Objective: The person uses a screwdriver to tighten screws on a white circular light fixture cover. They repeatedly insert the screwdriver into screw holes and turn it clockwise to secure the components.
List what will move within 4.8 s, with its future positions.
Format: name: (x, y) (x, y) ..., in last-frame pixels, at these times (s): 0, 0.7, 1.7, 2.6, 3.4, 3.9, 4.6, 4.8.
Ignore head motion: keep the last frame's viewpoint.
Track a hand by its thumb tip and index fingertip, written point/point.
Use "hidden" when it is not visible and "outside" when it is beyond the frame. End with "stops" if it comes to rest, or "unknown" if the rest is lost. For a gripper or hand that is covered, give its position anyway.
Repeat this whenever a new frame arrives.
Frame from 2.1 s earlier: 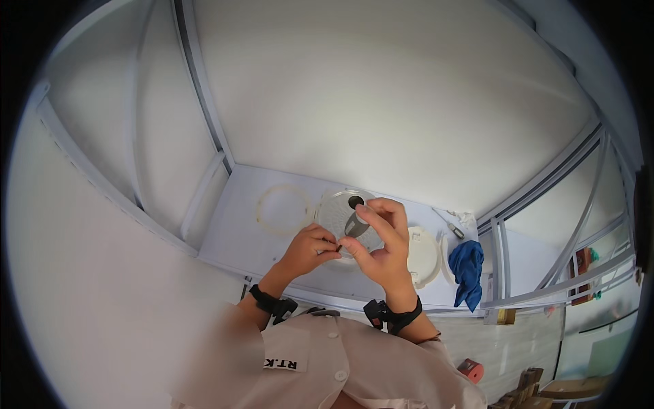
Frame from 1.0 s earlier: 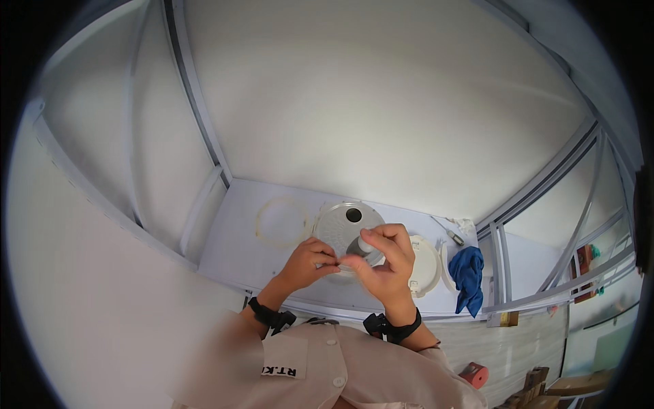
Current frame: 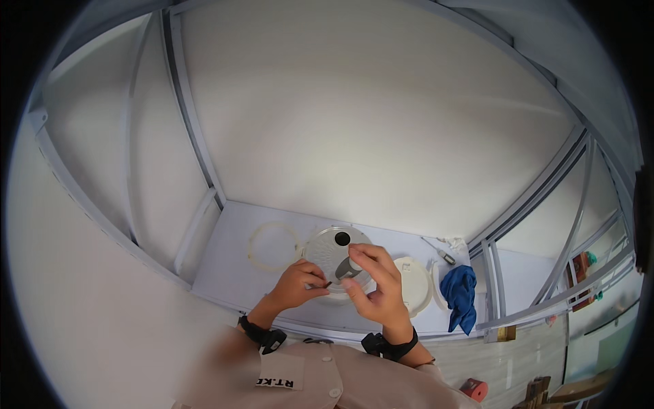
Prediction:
gray-handled screwdriver with black shaft: (345, 270) (349, 271) (343, 266) (344, 263) (350, 262) (385, 252) (388, 253) (381, 254)
left hand: (325, 294)/(323, 286) (322, 292)/(322, 286) (322, 293)/(323, 286) (323, 290)/(321, 284) (325, 290)/(321, 285) (329, 283)/(327, 280) (316, 286)/(313, 261) (322, 290)/(315, 266)
right hand: (346, 275)/(347, 252) (343, 279)/(346, 258) (334, 275)/(336, 248) (341, 269)/(349, 236) (352, 268)/(360, 234) (393, 255)/(416, 228) (399, 255)/(425, 232) (388, 258)/(414, 233)

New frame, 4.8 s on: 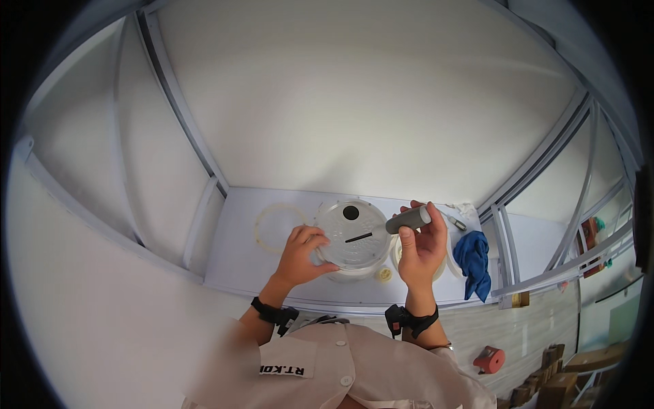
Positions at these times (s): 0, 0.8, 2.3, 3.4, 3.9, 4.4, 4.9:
gray-handled screwdriver with black shaft: (392, 226) (382, 227) (364, 232) (359, 236) stops
left hand: (335, 267)/(326, 243) (333, 263)/(326, 244) (333, 263)/(333, 255) (342, 264)/(341, 258) stops
right hand: (400, 230)/(425, 202) (387, 232)/(406, 203) (363, 236)/(377, 206) (344, 246)/(359, 218) (352, 240)/(356, 205) (339, 238)/(353, 210) (354, 236)/(357, 213)

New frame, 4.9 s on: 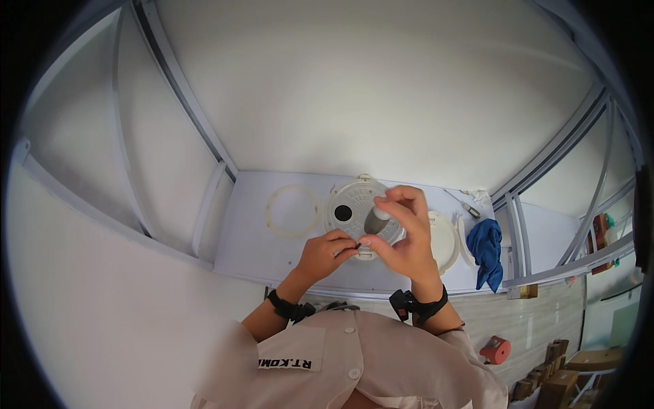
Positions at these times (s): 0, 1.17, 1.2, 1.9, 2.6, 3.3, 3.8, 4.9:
right hand: (371, 225)/(375, 201) (383, 225)/(386, 199) (383, 225)/(386, 200) (384, 224)/(388, 193) (383, 226)/(386, 197) (384, 226)/(388, 197) (389, 225)/(393, 191) (381, 223)/(388, 184)

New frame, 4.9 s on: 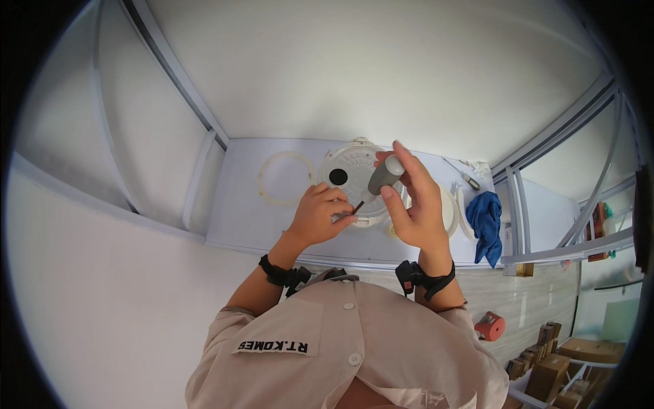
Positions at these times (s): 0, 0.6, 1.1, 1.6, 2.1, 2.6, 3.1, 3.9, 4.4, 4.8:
gray-handled screwdriver with black shaft: (378, 183) (408, 176) (409, 177) (390, 178) (380, 182) (369, 187) (363, 186) (360, 188) stops
left hand: (353, 220)/(348, 213) (356, 209)/(356, 205) (342, 209)/(339, 178) (349, 223)/(331, 194) (343, 223)/(338, 206) stops
right hand: (379, 189)/(386, 146) (409, 182)/(431, 148) (407, 182)/(435, 149) (388, 187)/(414, 154) (377, 192)/(398, 158) (362, 199)/(381, 165) (347, 198)/(366, 163) (358, 196)/(365, 175) (353, 202)/(355, 172) (355, 200)/(360, 174)

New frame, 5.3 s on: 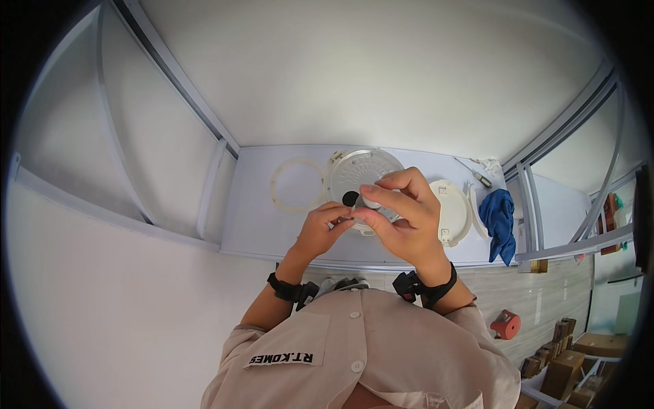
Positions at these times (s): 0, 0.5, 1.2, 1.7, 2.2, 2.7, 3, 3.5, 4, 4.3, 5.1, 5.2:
gray-handled screwdriver with black shaft: (366, 200) (370, 191) (371, 195) (369, 194) (376, 194) (377, 193) (378, 193) (381, 188) (381, 189) (370, 193) (420, 188) (425, 189)
left hand: (352, 223)/(352, 214) (353, 224)/(353, 213) (352, 223)/(352, 212) (352, 223)/(352, 213) (352, 223)/(352, 213) (351, 224)/(353, 213) (352, 223)/(354, 212) (352, 224)/(354, 212) (353, 223)/(354, 213) (351, 223)/(351, 215) (370, 216)/(368, 209) (375, 215)/(373, 209)
right hand: (366, 209)/(363, 187) (371, 201)/(369, 175) (375, 199)/(368, 172) (371, 203)/(367, 175) (370, 208)/(372, 176) (364, 207)/(377, 174) (376, 203)/(380, 174) (378, 197)/(386, 162) (376, 199)/(391, 158) (364, 206)/(365, 164) (412, 194)/(439, 150) (417, 194)/(446, 152)

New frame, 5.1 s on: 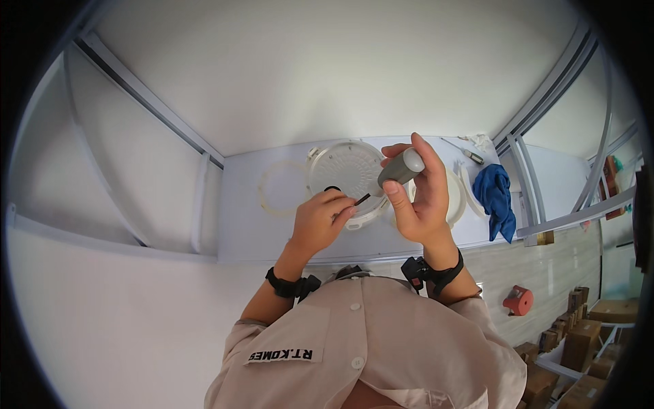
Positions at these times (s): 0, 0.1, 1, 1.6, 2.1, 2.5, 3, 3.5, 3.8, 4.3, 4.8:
gray-handled screwdriver with black shaft: (390, 177) (396, 178) (421, 169) (414, 170) (406, 169) (406, 168) (394, 180) (380, 192) (367, 195) (364, 194) (348, 203)
round white housing with metal plate and black hole: (349, 181) (349, 180) (350, 181) (347, 182) (344, 183) (347, 183) (345, 184) (338, 184) stops
left hand: (353, 210)/(350, 203) (359, 209)/(355, 203) (359, 217)/(358, 196) (331, 221)/(321, 204) (360, 226)/(339, 220) (359, 229)/(346, 216) (339, 227)/(324, 216) (352, 226)/(342, 219) stops
right hand: (383, 185)/(405, 133) (389, 184)/(413, 134) (419, 175)/(461, 136) (413, 177)/(452, 137) (406, 175)/(442, 136) (406, 174)/(443, 135) unknown

